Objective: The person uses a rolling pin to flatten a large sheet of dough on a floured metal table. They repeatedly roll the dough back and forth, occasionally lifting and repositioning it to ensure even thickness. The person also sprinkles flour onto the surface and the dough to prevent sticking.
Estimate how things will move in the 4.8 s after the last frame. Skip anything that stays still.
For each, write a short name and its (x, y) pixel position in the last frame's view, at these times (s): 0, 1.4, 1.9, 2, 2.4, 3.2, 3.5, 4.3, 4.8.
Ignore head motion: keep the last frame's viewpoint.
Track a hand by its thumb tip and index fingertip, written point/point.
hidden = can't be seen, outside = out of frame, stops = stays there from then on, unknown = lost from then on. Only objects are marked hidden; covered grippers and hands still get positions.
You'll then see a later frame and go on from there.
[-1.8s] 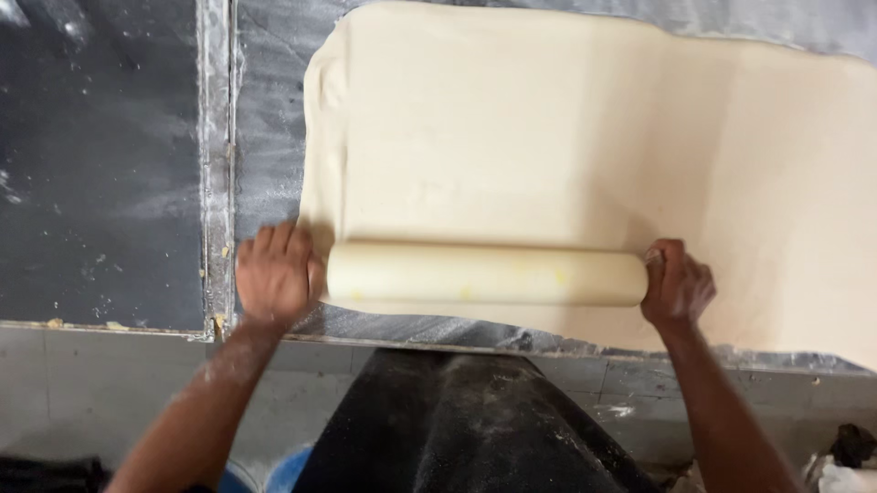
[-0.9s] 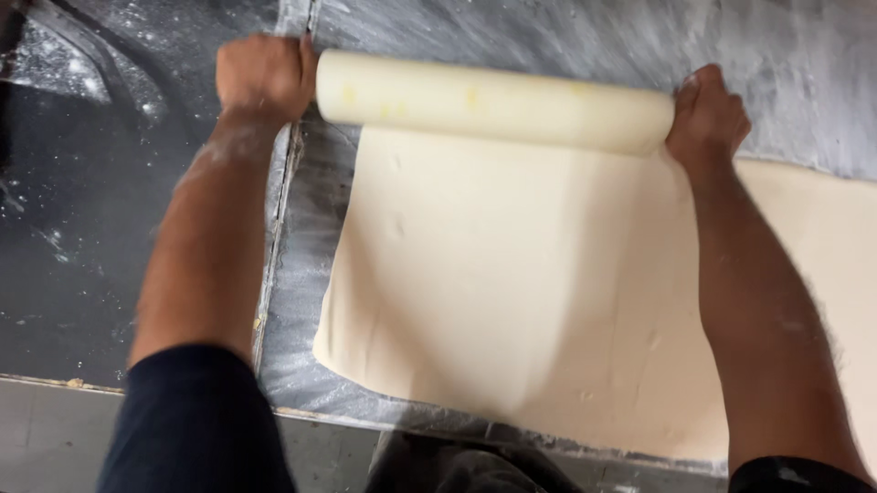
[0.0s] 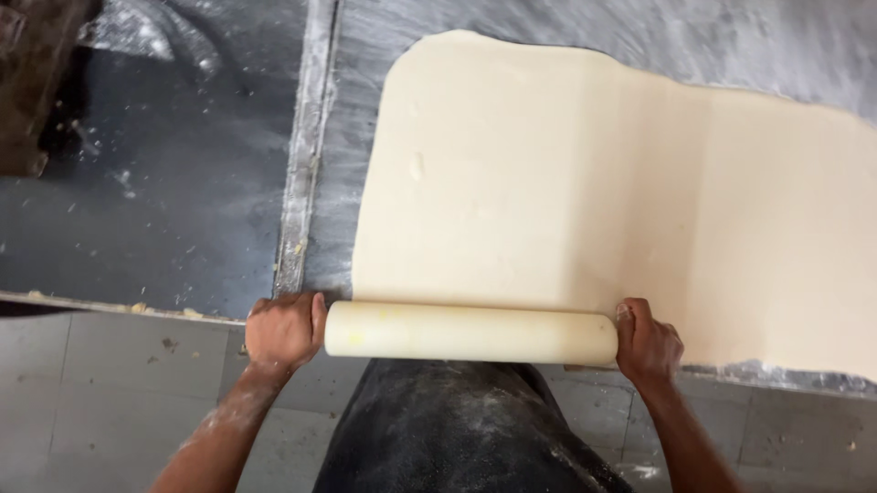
white rolling pin: (470, 334) (463, 289) (596, 294) (602, 267) (634, 47) (628, 308) (561, 273) outside (476, 198)
large sheet of dough: (617, 216) (606, 178) (646, 160) (643, 161) (624, 166) (642, 157) (648, 132) (562, 121) (595, 109)
left hand: (321, 295)/(315, 311) (310, 254)/(306, 266) (458, 240)/(440, 259) (476, 200)/(455, 224) outside/(470, 10) (490, 271)/(477, 286) (418, 227)/(397, 257) outside (315, 162)/(310, 184)
right hand: (626, 311)/(627, 308) (623, 261)/(618, 262) (755, 292)/(751, 294) (768, 261)/(753, 264) (803, 41)/(795, 48) (779, 285)/(764, 293) (714, 252)/(711, 255) outside (634, 174)/(632, 182)

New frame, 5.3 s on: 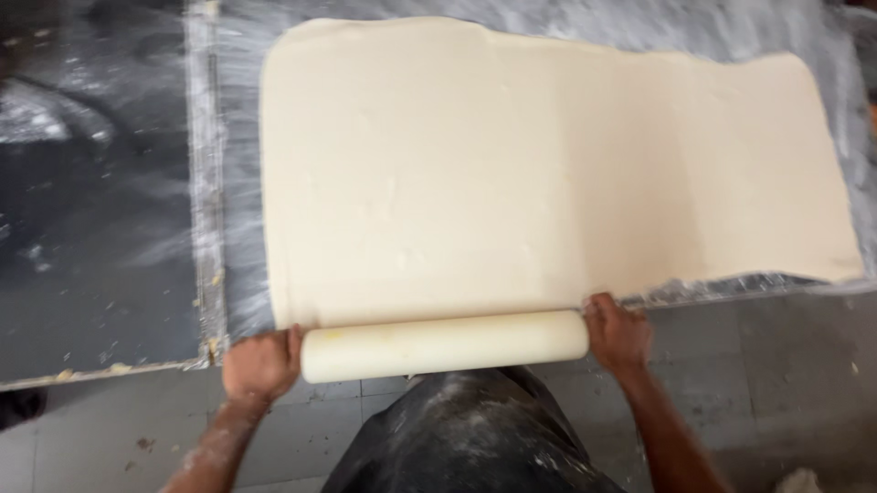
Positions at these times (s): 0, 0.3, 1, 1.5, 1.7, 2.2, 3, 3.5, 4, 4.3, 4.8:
white rolling pin: (445, 345) (583, 274) (567, 53) (596, 243) (610, 320) (686, 257) (704, 213) (733, 318) (732, 123) (727, 74) (807, 311)
large sheet of dough: (548, 175) (538, 161) (526, 192) (548, 178) (549, 195) (580, 183) (606, 193) (599, 208) (637, 183) (634, 203) (625, 200)
left hand: (301, 324)/(289, 348) (447, 256)/(430, 279) (448, 12)/(430, 43) (470, 227)/(455, 250) (484, 309)/(475, 325) (585, 212)/(561, 232) (603, 191)/(584, 201) (624, 276)/(612, 302) (621, 98)/(602, 120) (614, 45)/(594, 72) (696, 280)/(678, 294)
right hand: (590, 306)/(593, 304) (709, 238)/(705, 245) (687, 40)/(687, 49) (717, 210)/(711, 214) (727, 283)/(721, 282) (803, 248)/(791, 254) (807, 192)/(805, 188) (847, 299)/(842, 300) (854, 97)/(853, 100) (848, 43)/(846, 53) outside

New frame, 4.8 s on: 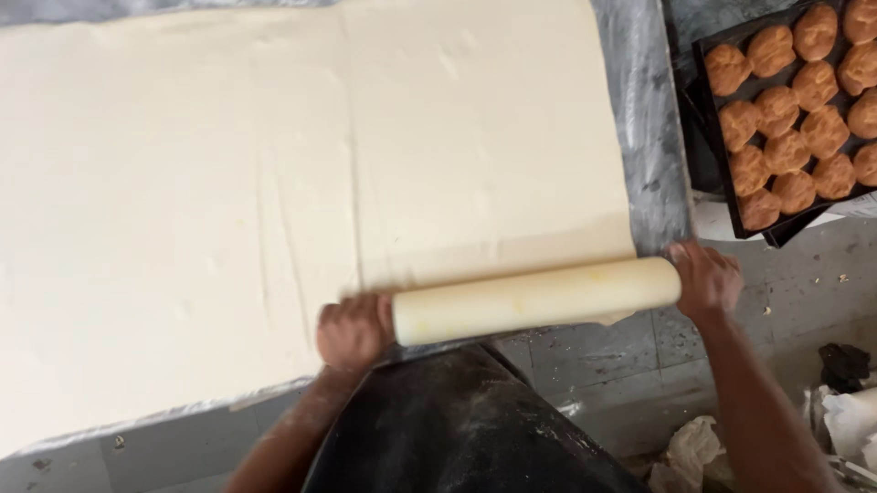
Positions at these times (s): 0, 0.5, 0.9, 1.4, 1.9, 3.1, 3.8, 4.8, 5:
white rolling pin: (536, 300) (422, 304) (370, 76) (359, 74) (401, 346) (452, 80) (414, 304) outside (147, 112)
large sheet of dough: (308, 199) (291, 190) (274, 201) (266, 191) (251, 200) (314, 185) (263, 181) (143, 174) (160, 184)
left hand: (382, 291)/(374, 305) (267, 307)/(253, 341) (177, 44)/(162, 72) (175, 64)/(163, 94) (229, 339)/(231, 360) (280, 75)/(264, 102) (256, 325)/(251, 328) outside outside
right hand: (677, 245)/(674, 249) (573, 253)/(580, 253) (542, 13)/(546, 24) (526, 2)/(531, 2) (557, 291)/(559, 285) (611, 8)/(615, 10) (553, 239)/(559, 230) outside (321, 34)/(330, 41)

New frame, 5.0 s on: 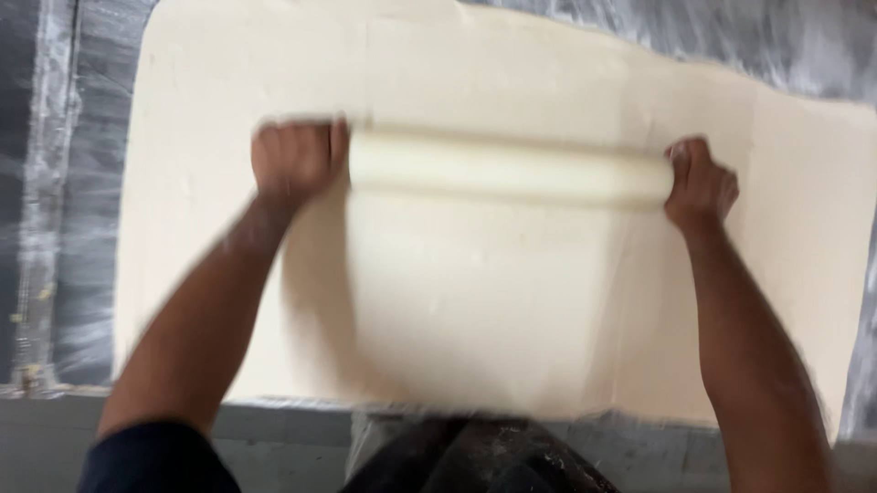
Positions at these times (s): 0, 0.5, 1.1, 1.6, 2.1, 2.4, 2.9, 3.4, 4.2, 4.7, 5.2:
white rolling pin: (510, 168) outside outside outside outside outside (557, 135) outside outside outside outside
large sheet of dough: (486, 233) (542, 175) (503, 196) (491, 213) (532, 160) (531, 144) (462, 167) (431, 228) (444, 168) (433, 211) (436, 236)
left hand: (340, 124)/(321, 135) (353, 377)/(342, 394) (105, 62)/(95, 107) outside (66, 292)/(75, 305) (159, 316)/(152, 333) (351, 152)/(329, 174) outside (420, 347)/(406, 372) (567, 152)/(539, 165) outside/(545, 25)
right hand: (682, 150)/(675, 154) (678, 357)/(670, 352) (488, 44)/(498, 59) outside (453, 282)/(456, 275) (522, 343)/(525, 342) (659, 202)/(652, 209) outside (712, 375)/(702, 370) (829, 225)/(815, 229) (873, 76)/(861, 80)

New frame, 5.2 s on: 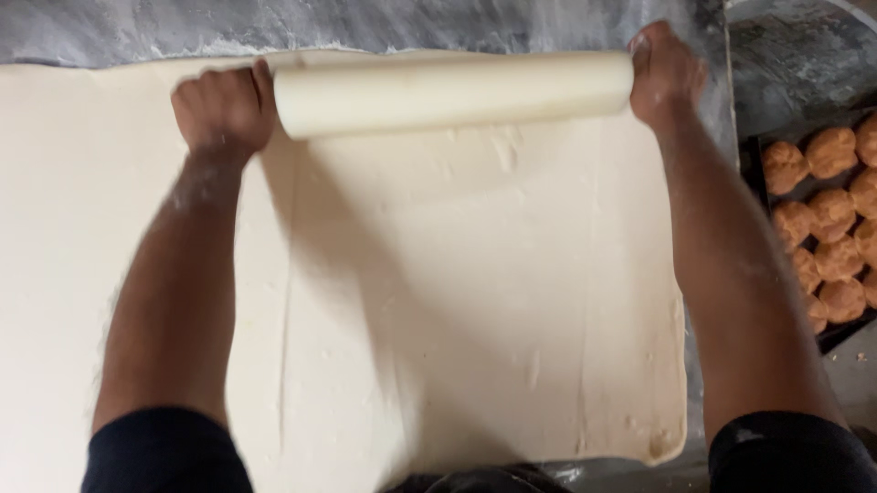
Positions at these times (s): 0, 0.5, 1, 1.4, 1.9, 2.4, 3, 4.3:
white rolling pin: (454, 95) (482, 426) (429, 296) outside stops
large sheet of dough: (343, 274) (314, 234) (272, 167) (257, 162) (257, 162) (257, 162) (317, 219) (329, 159)
left hand: (258, 58)/(243, 95) (324, 404)/(318, 414) (246, 312)/(241, 319) (294, 332)/(249, 283) (308, 344)/(268, 296) (576, 351)/(564, 306) (712, 331)/(708, 313) (652, 255)/(653, 240)
right hand: (642, 41)/(638, 46) (636, 370)/(637, 366) (586, 271)/(589, 266) (472, 285)/(503, 245) (480, 297)/(512, 258) (601, 182)/(614, 157) (617, 30)/(637, 26) outside

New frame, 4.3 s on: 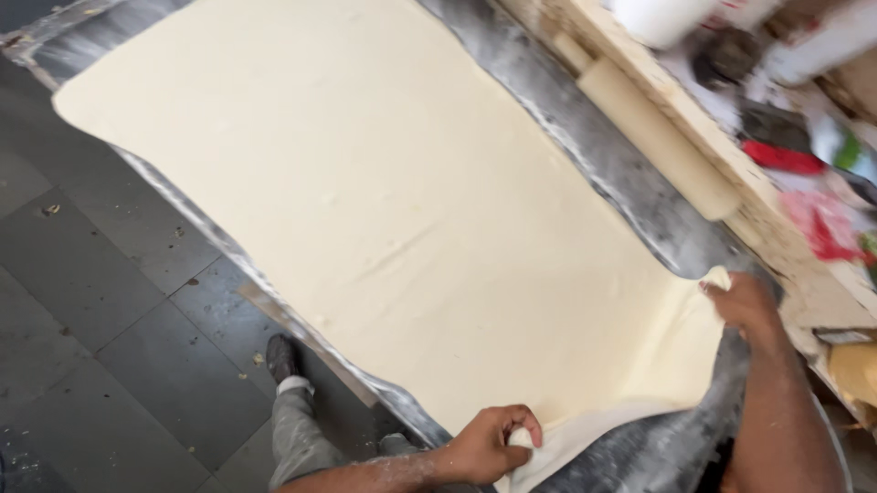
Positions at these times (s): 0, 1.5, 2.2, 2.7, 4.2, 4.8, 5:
large sheet of dough: (397, 219) (320, 53) stops
left hand: (527, 456)/(537, 444) outside outside outside outside outside outside
right hand: (700, 284)/(718, 285) (259, 74)/(299, 60) outside outside outside (24, 386)/(60, 372) outside

